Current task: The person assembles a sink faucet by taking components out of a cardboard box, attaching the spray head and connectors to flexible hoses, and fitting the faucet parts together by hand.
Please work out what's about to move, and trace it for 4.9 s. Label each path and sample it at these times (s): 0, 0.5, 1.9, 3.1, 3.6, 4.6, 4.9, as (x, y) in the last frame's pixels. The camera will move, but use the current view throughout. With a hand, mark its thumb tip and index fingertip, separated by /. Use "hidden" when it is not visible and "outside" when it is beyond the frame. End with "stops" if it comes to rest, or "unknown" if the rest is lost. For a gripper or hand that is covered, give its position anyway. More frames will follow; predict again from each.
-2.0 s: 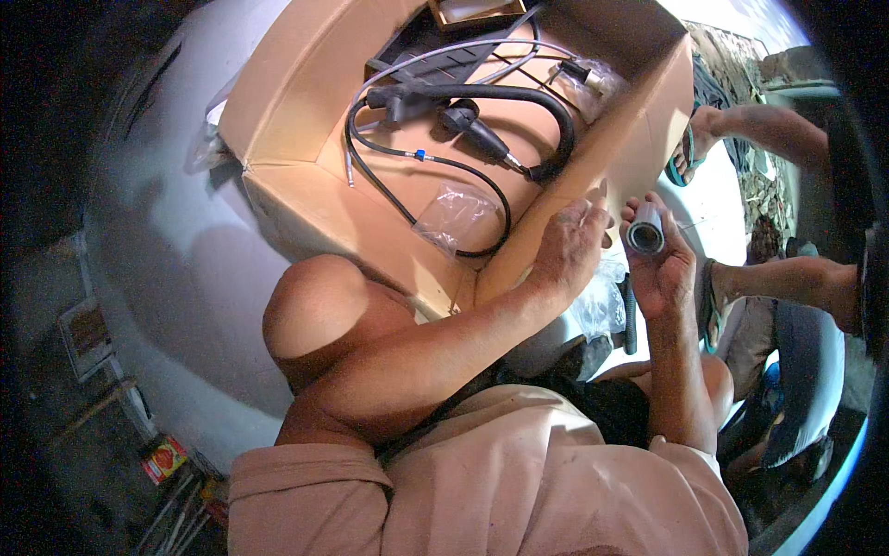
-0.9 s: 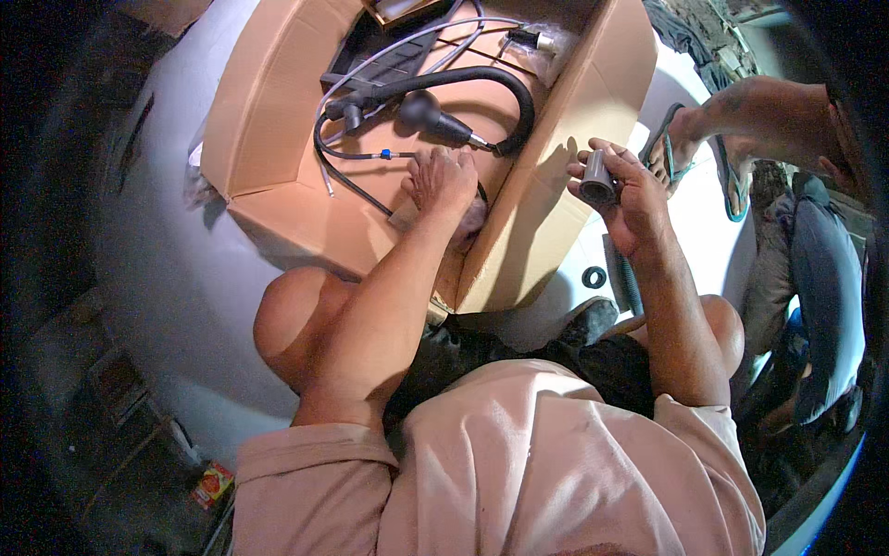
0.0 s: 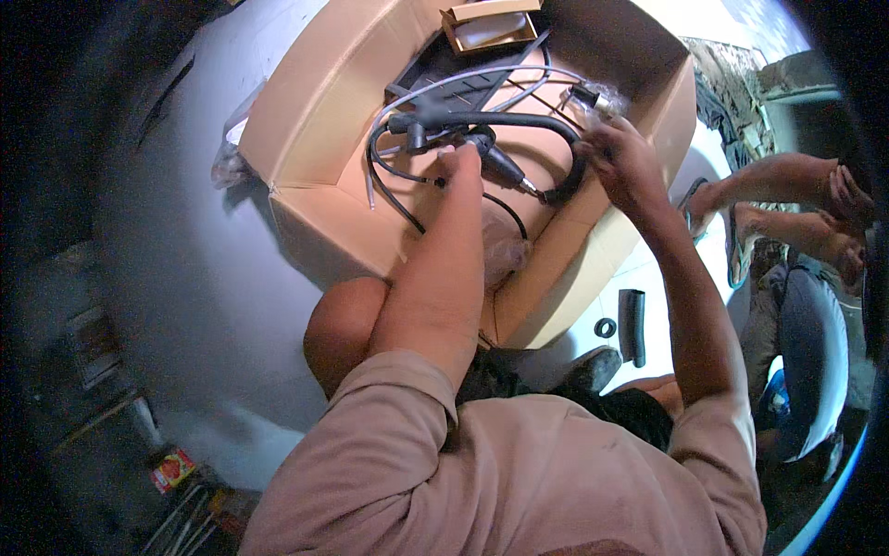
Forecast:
black gooseneck faucet with spray head and hose: (503, 120) (524, 123) hidden (641, 100) (681, 305) (609, 127) (615, 135)
gray cylindrical mounting nut: (592, 135) hidden hidden hidden hidden (648, 232) (648, 243)
left hand: (463, 143)/(451, 148) (523, 146)/(495, 147) unknown
right hand: (578, 148)/(591, 138) (576, 140)/(577, 123) (689, 175)/(685, 122) (546, 229)/(553, 190) (558, 306)/(567, 271) (590, 256)/(640, 150) (586, 255)/(642, 160)

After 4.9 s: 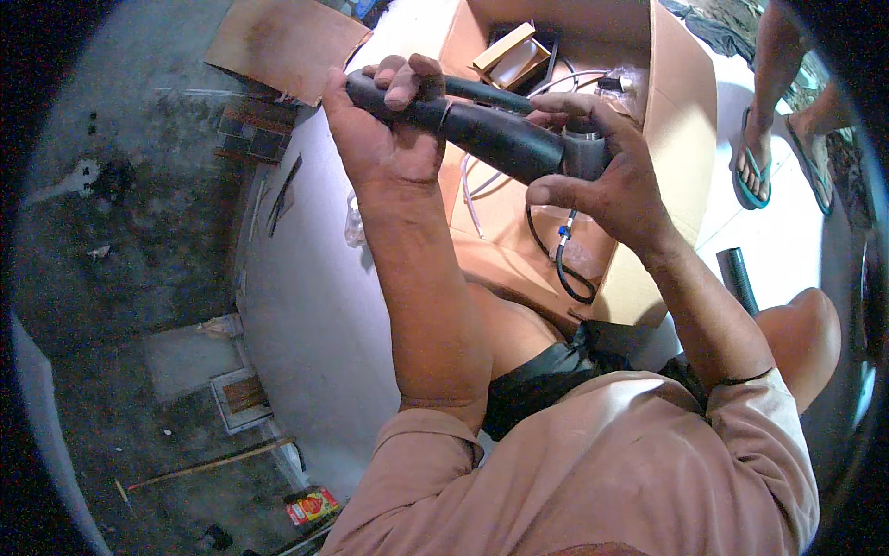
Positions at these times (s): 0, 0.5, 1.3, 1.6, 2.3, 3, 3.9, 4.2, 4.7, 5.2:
black gooseneck faucet with spray head and hose: (428, 108) (400, 112) (414, 75) (422, 89) (448, 97) (443, 92) (414, 96) (417, 95) (396, 102) (385, 96)
gray cylindrical mounting nut: (585, 154) (588, 165) (596, 164) (597, 158) (594, 122) (578, 118) (560, 171) (566, 174) (565, 171) (597, 174)
left hand: (337, 69)/(364, 87) (303, 87)/(329, 97) (323, 67)/(357, 42) (329, 71)/(376, 56) (356, 66)/(403, 48) (360, 65)/(410, 45) (331, 75)/(378, 50) (342, 69)/(390, 51) (312, 80)/(363, 59) (273, 103)/(308, 82)
right hand: (531, 185)/(544, 102) (535, 196)/(547, 123) (544, 185)/(564, 129) (585, 159)/(585, 122) (621, 111)/(589, 103) (601, 114)/(583, 70) (515, 200)/(524, 159) (522, 196)/(529, 156) (523, 193)/(521, 149) (571, 200)/(553, 176)

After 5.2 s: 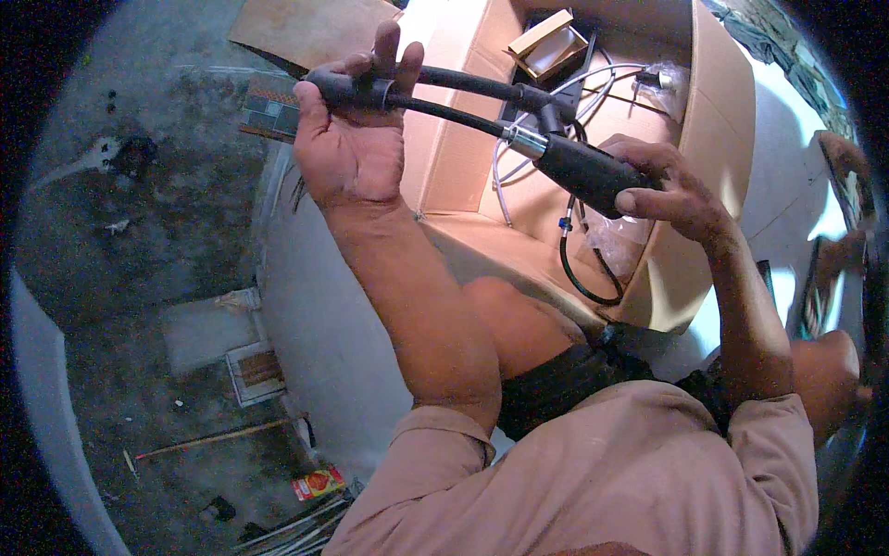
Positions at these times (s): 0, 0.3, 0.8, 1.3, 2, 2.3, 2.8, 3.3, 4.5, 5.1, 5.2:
black gooseneck faucet with spray head and hose: (424, 81) (417, 79) (421, 77) (419, 82) (443, 77) (422, 94) (435, 101) (466, 87) (531, 41) (529, 24) (527, 22)
gray cylindrical mounting nut: (645, 181) (633, 176) (652, 170) (672, 181) (648, 173) (633, 175) (618, 173) (623, 168) (644, 150) (632, 162) (631, 166)
left hand: (296, 84)/(336, 62) (295, 94)/(330, 74) (308, 99)/(313, 86) (292, 105)/(309, 83) (307, 89)/(345, 66) (326, 75)/(370, 56) (341, 64)/(405, 39) (364, 38)/(458, 19) outside outside outside
right hand: (617, 207)/(598, 177) (603, 210)/(588, 162) (630, 205)/(609, 155) (649, 231)/(635, 178) (613, 213)/(593, 156) (587, 210)/(576, 156) (565, 194)/(566, 157) (563, 200)/(577, 131) (577, 165)/(599, 123) (625, 118)/(602, 106) (636, 115)/(594, 112)

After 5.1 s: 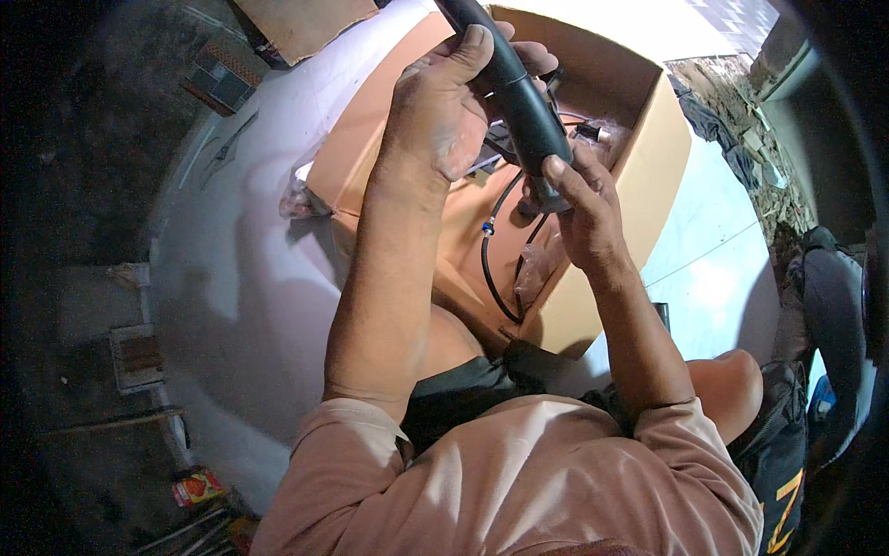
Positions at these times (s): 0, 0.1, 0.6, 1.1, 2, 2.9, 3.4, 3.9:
black gooseneck faucet with spray head and hose: (503, 69) (503, 68) (501, 73) (494, 79) (462, 66) (413, 60) (358, 108) (300, 141)
gray cylindrical mounting nut: (550, 193) (548, 196) (561, 178) (551, 199) (581, 164) (618, 134) (582, 164) hidden
left hand: (474, 24)/(505, 33) (473, 21)/(508, 31) (475, 30)/(505, 37) (460, 30)/(501, 37) (432, 28)/(442, 30) (343, 24)/(376, 15) (267, 9)/(316, 5) (204, 55)/(262, 51)
right hand: (553, 157)/(537, 146) (562, 156)/(528, 149) (527, 172)/(549, 142) (540, 164)/(527, 152) (598, 132)/(578, 124) (632, 118)/(620, 100) (575, 147)/(574, 150) (560, 140)/(565, 133)

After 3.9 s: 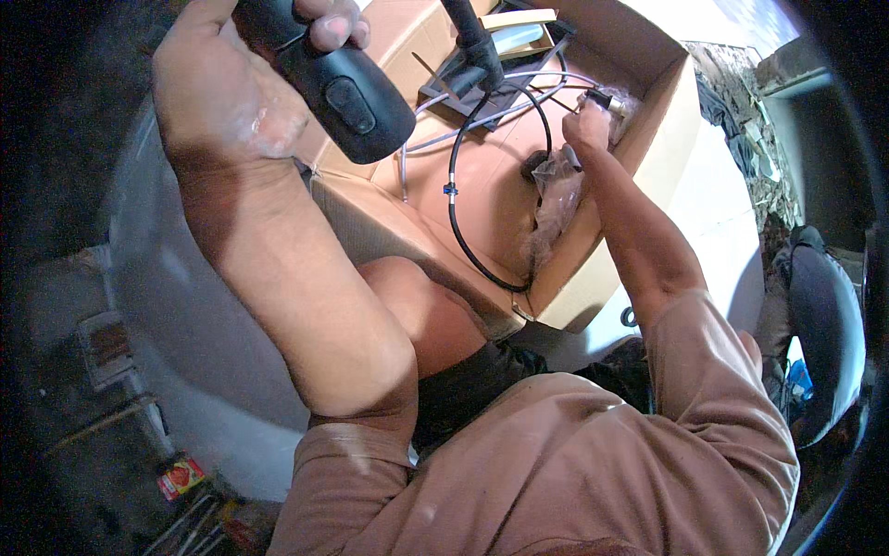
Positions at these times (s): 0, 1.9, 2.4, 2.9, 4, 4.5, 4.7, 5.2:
black gooseneck faucet with spray head and hose: (340, 76) (522, 57) outside (488, 84) (500, 137) (540, 146) (538, 141) (554, 147)
right hand: (574, 115)/(578, 108) (566, 143)/(568, 114) (729, 120)/(720, 101) (722, 202)/(716, 174) (710, 221)/(698, 201) (707, 231)/(696, 214) (696, 226)/(692, 205) (658, 242)/(661, 241)

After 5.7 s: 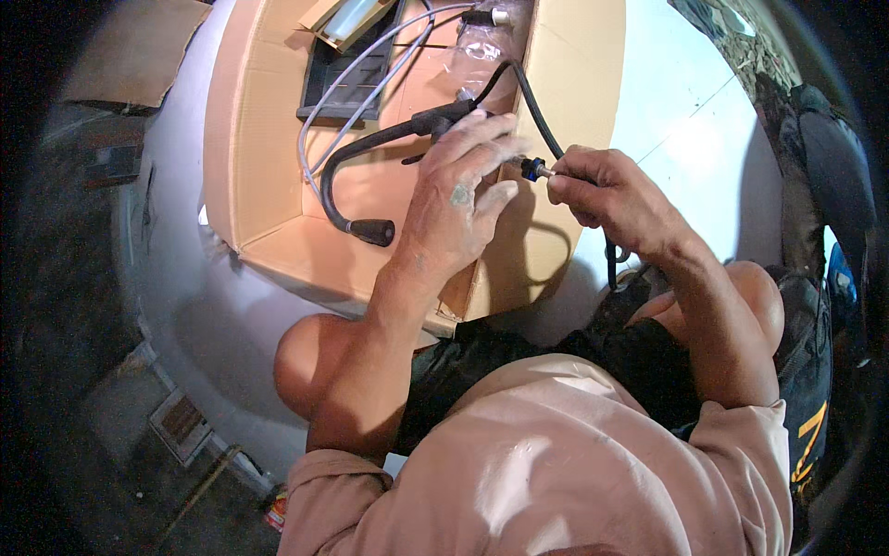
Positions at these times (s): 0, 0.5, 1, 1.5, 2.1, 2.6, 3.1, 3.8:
left hand: (504, 174)/(517, 137) (536, 169)/(527, 137) (526, 172)/(527, 139) (532, 175)/(525, 142) (522, 179)/(508, 159) (510, 165)/(487, 131) (503, 178)/(485, 138) (500, 180)/(497, 152)
right hand: (554, 184)/(562, 203) (579, 152)/(576, 125) (562, 160)/(559, 139) (557, 163)/(548, 150) (551, 171)/(550, 158) (576, 156)/(564, 147) (569, 167)/(550, 158) (567, 170)/(553, 156)

